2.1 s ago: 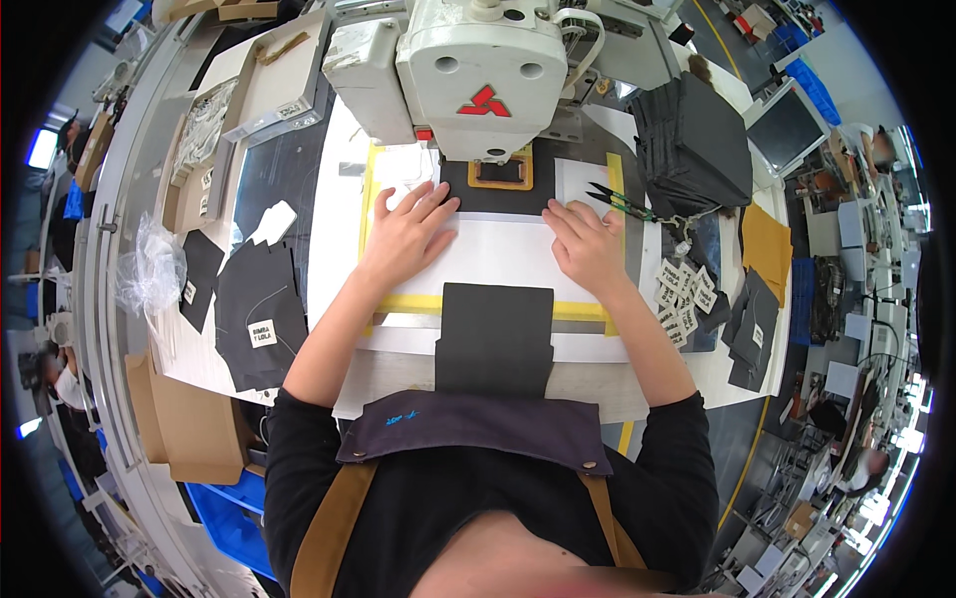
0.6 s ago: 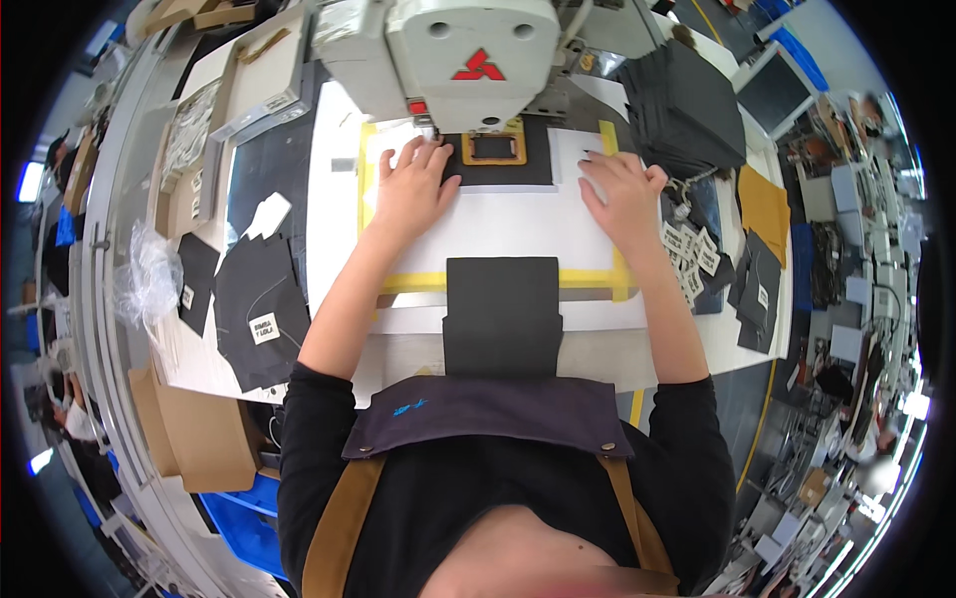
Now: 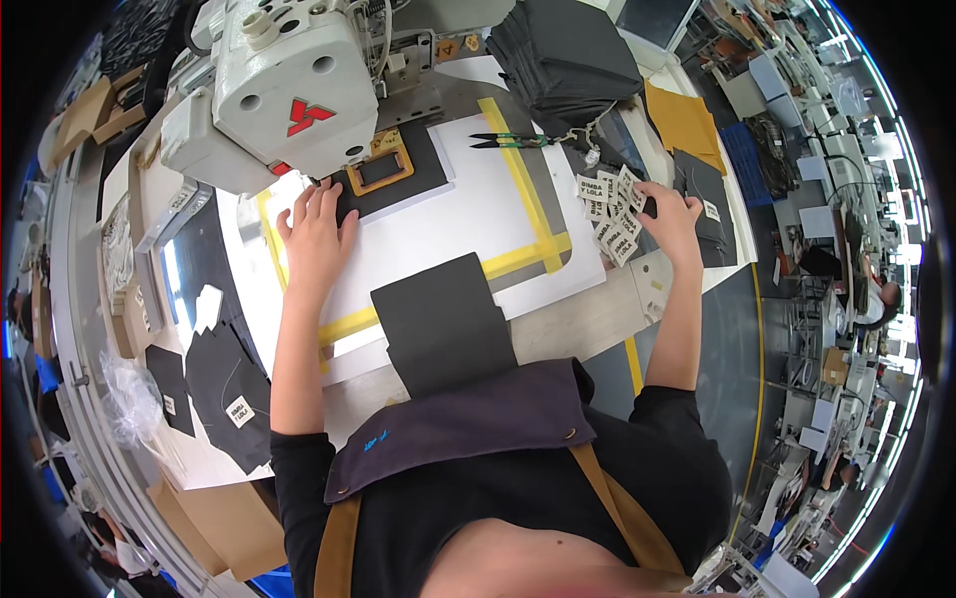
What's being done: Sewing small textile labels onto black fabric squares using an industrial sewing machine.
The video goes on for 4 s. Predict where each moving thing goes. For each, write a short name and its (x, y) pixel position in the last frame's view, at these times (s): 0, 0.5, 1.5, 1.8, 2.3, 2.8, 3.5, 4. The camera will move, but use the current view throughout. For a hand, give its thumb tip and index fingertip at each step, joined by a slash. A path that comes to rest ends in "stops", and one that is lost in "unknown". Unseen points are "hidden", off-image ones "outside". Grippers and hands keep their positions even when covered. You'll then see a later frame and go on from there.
black fabric piece: (388, 179) (388, 179) (388, 179) (388, 179) (376, 195) stops
white printed textile label: (633, 200) (516, 166) (378, 169) stops
left hand: (350, 214)/(334, 187) (410, 230)/(415, 197) (386, 212)/(379, 186) (392, 215)/(379, 180) (381, 217)/(350, 172) (388, 217)/(342, 169) (360, 203)/(344, 173) (345, 202)/(346, 174)
right hand: (643, 215)/(640, 185) (534, 186)/(527, 168) (397, 170)/(391, 164) (400, 177)/(396, 168) (402, 201)/(381, 175) stops

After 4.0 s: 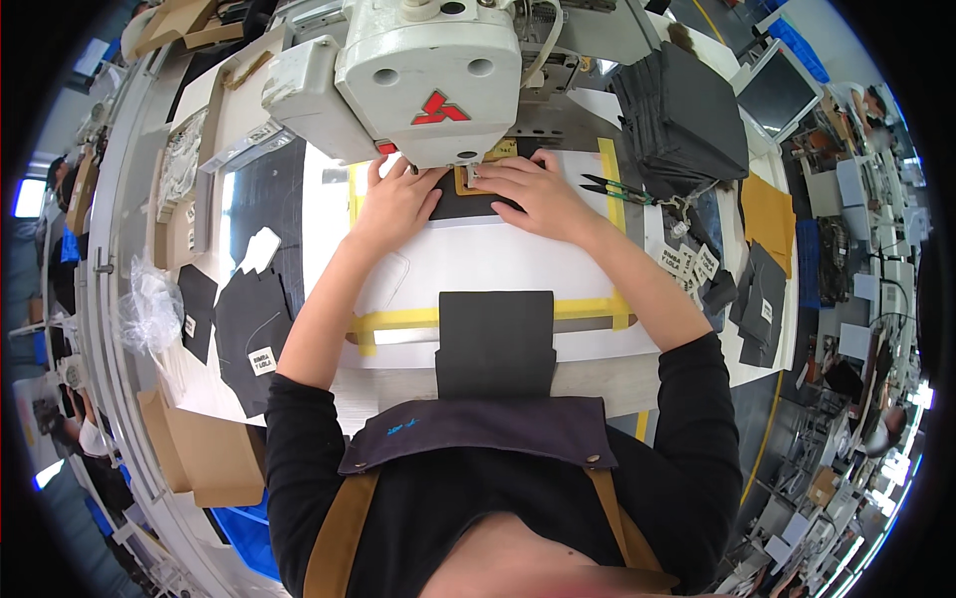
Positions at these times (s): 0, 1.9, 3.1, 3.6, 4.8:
black fabric piece: (471, 200) (457, 201) (462, 200) (468, 198) (450, 185)
white printed textile label: (478, 176) (432, 184) (426, 180) (452, 179) (466, 177)
left hand: (434, 192)/(444, 164) (430, 202)/(446, 185) (445, 199)/(461, 185) (440, 201)/(458, 188) (403, 199)/(406, 176)
right hand: (497, 208)/(476, 184) (485, 223)/(482, 201) (492, 216)/(494, 199) (496, 217)/(505, 205) (508, 194)/(501, 182)

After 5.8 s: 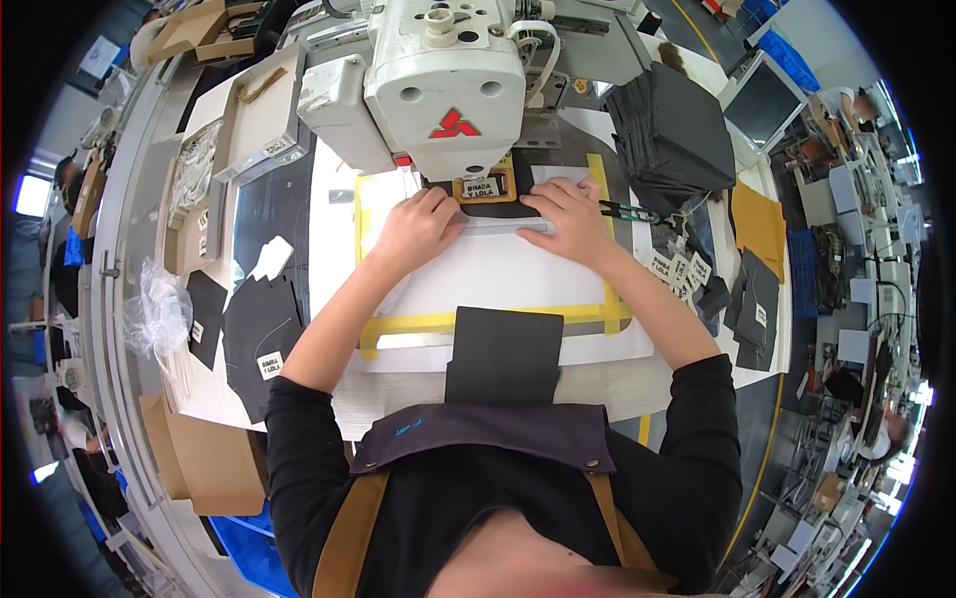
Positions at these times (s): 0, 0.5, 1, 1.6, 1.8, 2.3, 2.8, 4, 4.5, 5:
black fabric piece: (490, 205) (493, 209) (514, 270) (491, 300) (486, 315) (493, 322) (492, 321) (457, 287) (460, 288) (512, 274)
white printed textile label: (481, 188) (487, 221) (520, 300) (509, 333) (509, 338) (520, 332) (522, 328) hidden hidden hidden
green and black thread snips: (629, 212) (629, 212) (629, 212) (601, 196) (560, 213) (524, 245) (521, 250) (593, 205) (607, 212) (607, 212)
left hand: (455, 224)/(452, 213) (449, 237)/(461, 225) (469, 313)/(477, 308) (502, 367)/(518, 355) (520, 375)/(532, 365) (551, 375)/(548, 374) (554, 376)/(551, 373) (444, 244)/(448, 243) (444, 254)/(451, 251) (466, 302)/(464, 252)
right hand: (522, 232)/(528, 202) (545, 247)/(537, 239) (576, 313)/(574, 294) (603, 203)/(610, 198) (570, 206)/(578, 204) (523, 243)/(536, 228) (520, 253)/(540, 219) (581, 205)/(603, 185) (526, 268)/(513, 231) (528, 255)/(536, 257)

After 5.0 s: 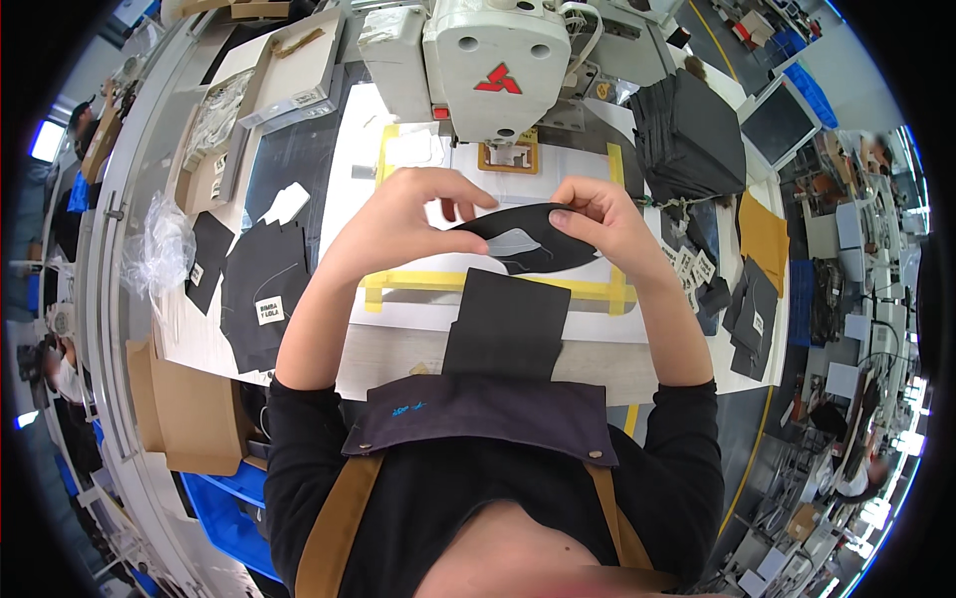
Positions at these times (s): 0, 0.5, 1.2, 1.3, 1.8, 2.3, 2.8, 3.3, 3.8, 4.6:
black fabric piece: (527, 239) (332, 171) (265, 289) (262, 286) (262, 299) stops
thin white backing patch: hidden hidden (391, 248) (391, 248) (391, 248) (394, 242) (391, 246) (434, 236) (519, 197) (517, 193)
left hand: (483, 255)/(486, 208) (302, 206)/(283, 193) (255, 336)/(256, 324) (258, 334)/(259, 323) (266, 311)/(237, 269) (386, 257)/(376, 241) (387, 260)/(375, 245) (417, 252)/(414, 250) (507, 237)/(522, 207) (509, 247)/(519, 200)
right hand: (548, 218)/(554, 221) (563, 208)/(564, 225) (528, 250)/(530, 257) (528, 255)/(529, 262) (530, 280)/(533, 280) (497, 298)/(498, 292) (461, 291)/(463, 287) (477, 273)/(480, 224) (539, 199)/(536, 190) (528, 213)/(532, 189)

